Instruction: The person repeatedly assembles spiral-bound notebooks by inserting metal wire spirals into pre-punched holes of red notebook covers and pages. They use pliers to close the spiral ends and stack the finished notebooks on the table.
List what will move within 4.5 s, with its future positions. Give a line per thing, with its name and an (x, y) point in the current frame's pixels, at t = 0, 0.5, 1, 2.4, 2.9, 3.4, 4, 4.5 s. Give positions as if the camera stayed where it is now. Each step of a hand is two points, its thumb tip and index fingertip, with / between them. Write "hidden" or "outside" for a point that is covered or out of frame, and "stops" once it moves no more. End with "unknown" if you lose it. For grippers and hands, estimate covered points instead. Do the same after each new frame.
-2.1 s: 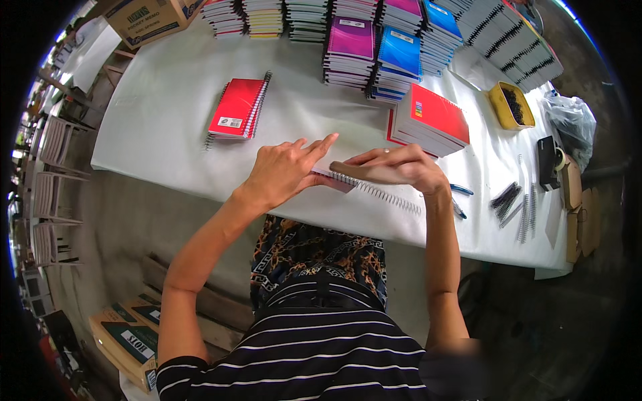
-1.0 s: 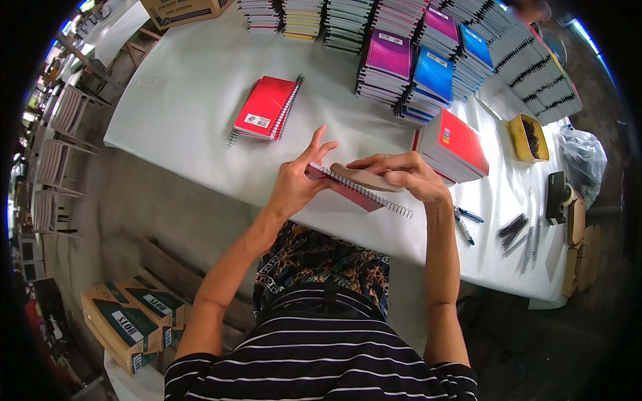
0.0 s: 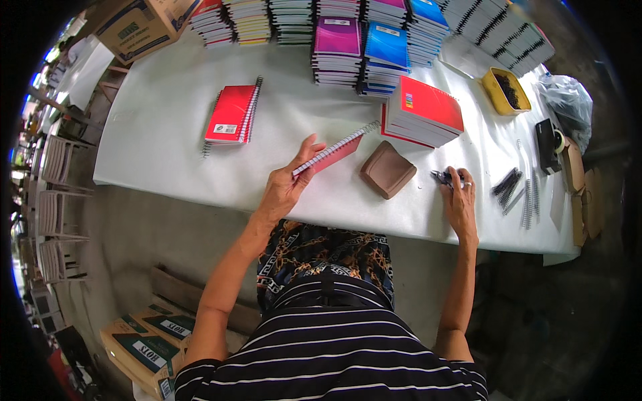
red notebook: (331, 157) (331, 159) (323, 145) (232, 114) stops
red notebook: (431, 104) (431, 104) (431, 104) (431, 103) (390, 130) (328, 177) (325, 176) (323, 176)
blue-handled pliers: (448, 178) (343, 194) (343, 200) (447, 189) stops
metal wire spiral: (335, 148) (339, 153) (333, 145) (206, 129) (210, 119) stops
left hand: (318, 167)/(315, 140) (329, 170)/(324, 135) (323, 167)/(324, 134) (222, 113)/(216, 86) (323, 149)/(276, 79) (331, 184)/(322, 120) (333, 180)/(344, 148) (331, 179)/(348, 149)
right hand: (442, 188)/(450, 170) (338, 201)/(346, 177) (341, 187)/(339, 203) (451, 108)/(466, 117) (421, 139)/(434, 140) (335, 183)/(338, 173) (511, 168)/(514, 170) (452, 149)/(452, 137)

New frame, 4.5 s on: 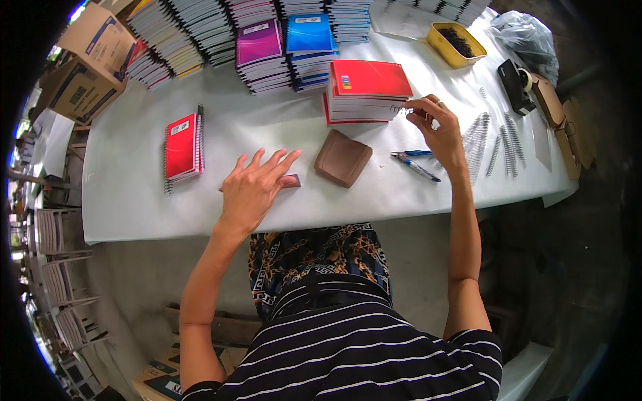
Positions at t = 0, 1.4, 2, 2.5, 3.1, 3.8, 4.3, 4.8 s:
red notebook: (279, 182) (287, 185) (287, 184) (282, 184) (279, 182) (274, 201) (277, 182) (273, 176)
brown rubber pad: (343, 158) (343, 158) (343, 158) (343, 158) (343, 158) (335, 156) (318, 156) (307, 146)
metal wire spiral: hidden (389, 148) (389, 148) (418, 123) (315, 168) (315, 204) (320, 176) (299, 168)
bunch of wire spirals: (473, 143) (451, 156) (502, 141) stops
left hand: (290, 183)/(297, 149) (295, 189)/(295, 154) (287, 185)/(289, 151) (293, 184)/(294, 146) (291, 177)/(298, 141) (301, 197)/(315, 157) (288, 185)/(281, 134) (272, 175)/(272, 125)
right hand: (408, 118)/(404, 105) (411, 132)/(419, 114) (391, 129)/(407, 131) (417, 135)/(408, 117) (321, 173)/(316, 164) (336, 182)/(342, 151) (333, 162)/(315, 157) (325, 148)/(298, 149)

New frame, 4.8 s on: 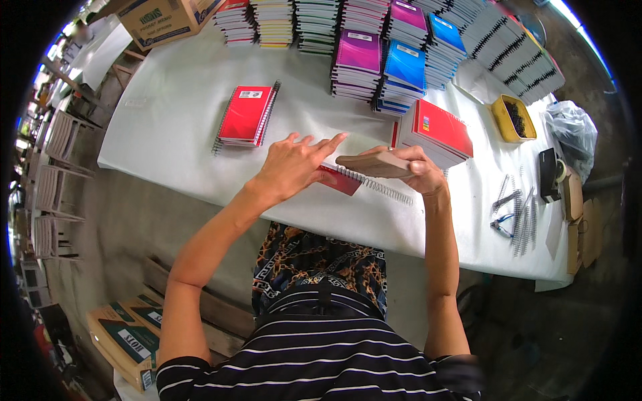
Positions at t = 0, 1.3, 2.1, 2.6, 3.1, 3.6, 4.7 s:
red notebook: (334, 179) (327, 180) (331, 153) (336, 158) (331, 159) (338, 154) (245, 108)
brown rubber pad: (375, 164) (343, 158) (385, 174) stops
blue-handled pliers: (501, 225) (501, 225) (502, 227) (492, 222) (378, 213) (335, 194) (417, 197)
metal wire spiral: (369, 183) (335, 176) (338, 160) (344, 163) (339, 165) (345, 155) (264, 106)
left hand: (325, 176)/(346, 132) (320, 174)/(302, 122) (320, 183)/(326, 147) (333, 184)/(334, 148) (319, 179)/(327, 146) (311, 179)/(331, 143) (271, 132)/(268, 96)
right hand: (393, 173)/(364, 164) (356, 164)/(341, 154) (500, 231)/(505, 224) (491, 230)/(498, 217) (370, 222)/(378, 201) (334, 206)/(341, 196) (444, 169)/(457, 165)

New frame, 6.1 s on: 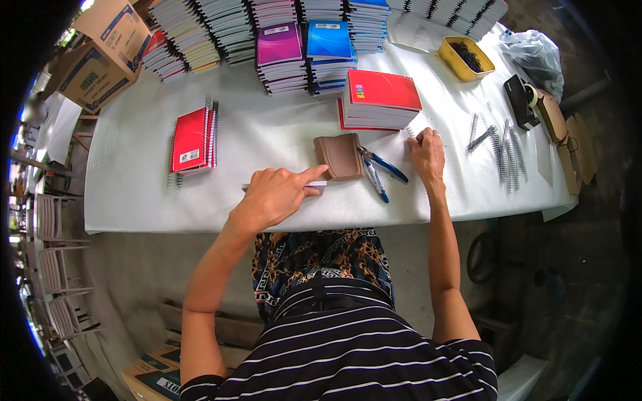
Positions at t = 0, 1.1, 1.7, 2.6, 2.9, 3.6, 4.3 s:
red notebook: (304, 187) (277, 192) (278, 200) (289, 181) (288, 181) (279, 174) (282, 175)
brown rubber pad: (339, 156) (339, 156) (339, 156) (320, 155) (315, 162) (293, 154) (283, 146)
blue-handled pliers: (379, 169) (379, 169) (384, 165) (359, 170) stops
metal wire spiral: (410, 135) (326, 180) (346, 197) (331, 181) (330, 181) (298, 173) (281, 170)
left hand: (311, 189)/(323, 161) (324, 192)/(332, 151) (317, 216)/(334, 173) (282, 184)/(289, 134) (282, 182)/(285, 133) (276, 177)/(259, 122) (273, 171)/(240, 126)
right hand: (411, 139)/(422, 138) (338, 181)/(337, 176) (397, 179)/(401, 175) (336, 152)/(310, 148) (315, 164)/(311, 160) (302, 151)/(294, 153) (287, 143)/(280, 147)

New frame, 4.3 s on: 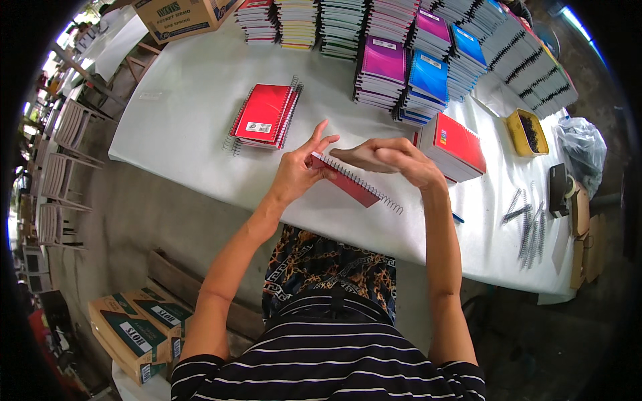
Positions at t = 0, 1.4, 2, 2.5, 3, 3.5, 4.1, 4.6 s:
red notebook: (346, 182) (365, 164) (299, 99) (291, 115) (260, 113) (264, 109) stops
red notebook: (459, 142) (459, 142) (459, 142) (459, 142) (459, 142) (474, 147) (364, 198) (365, 204)
brown rubber pad: (365, 158) (395, 178) stops
blue-handled pliers: (456, 218) (388, 218) (452, 203) (468, 220) stops
metal wire spiral: (358, 180) (376, 169) (309, 105) (298, 105) (236, 117) (243, 113) stops
left hand: (340, 175)/(323, 119) (350, 190)/(367, 156) (298, 123)/(303, 87) (240, 111)/(269, 58) (252, 111)/(249, 89) (325, 142)/(332, 106) (349, 198)/(327, 133) (375, 210)/(391, 169)
right hand: (371, 158)/(356, 156) (373, 229)/(386, 203) (452, 207)/(455, 198) (314, 151)/(318, 111) (371, 124)/(376, 106) (489, 144)/(494, 154) (380, 203)/(391, 194) (371, 213)/(381, 195)

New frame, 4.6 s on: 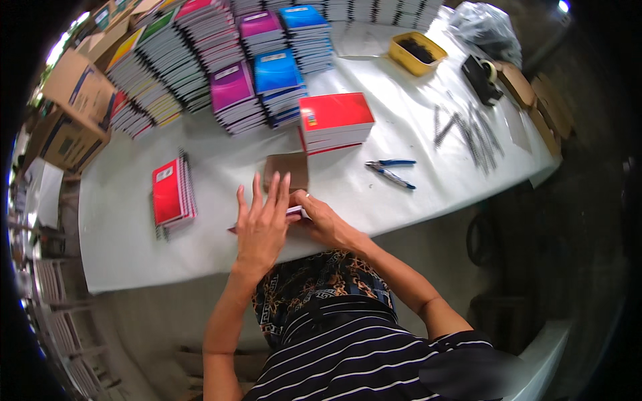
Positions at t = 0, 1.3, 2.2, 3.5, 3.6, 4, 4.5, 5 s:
red notebook: (286, 217) (281, 214) (265, 240) (281, 219) (282, 218) (281, 215) (270, 213) (274, 214)
brown rubber pad: (287, 171) (287, 171) (287, 171) (304, 198) (309, 199) (298, 191) (282, 191) (267, 198)
metal wire spiral: hidden (319, 192) (325, 239) (316, 210) (321, 209) (308, 208) (285, 205) (276, 212)
left hand: (296, 217)/(282, 176) (289, 210)/(290, 174) (304, 245)/(311, 214) (284, 223)/(275, 188) (282, 221)/(274, 187) (274, 219)/(265, 186) (264, 214)/(229, 173) (264, 215)/(234, 174)
right hand: (298, 221)/(293, 201) (315, 200)/(309, 193) (309, 182)/(300, 175) (327, 197)/(301, 196) (329, 192)/(301, 195) (311, 193)/(288, 194) (295, 178)/(275, 189) (278, 192)/(266, 194)

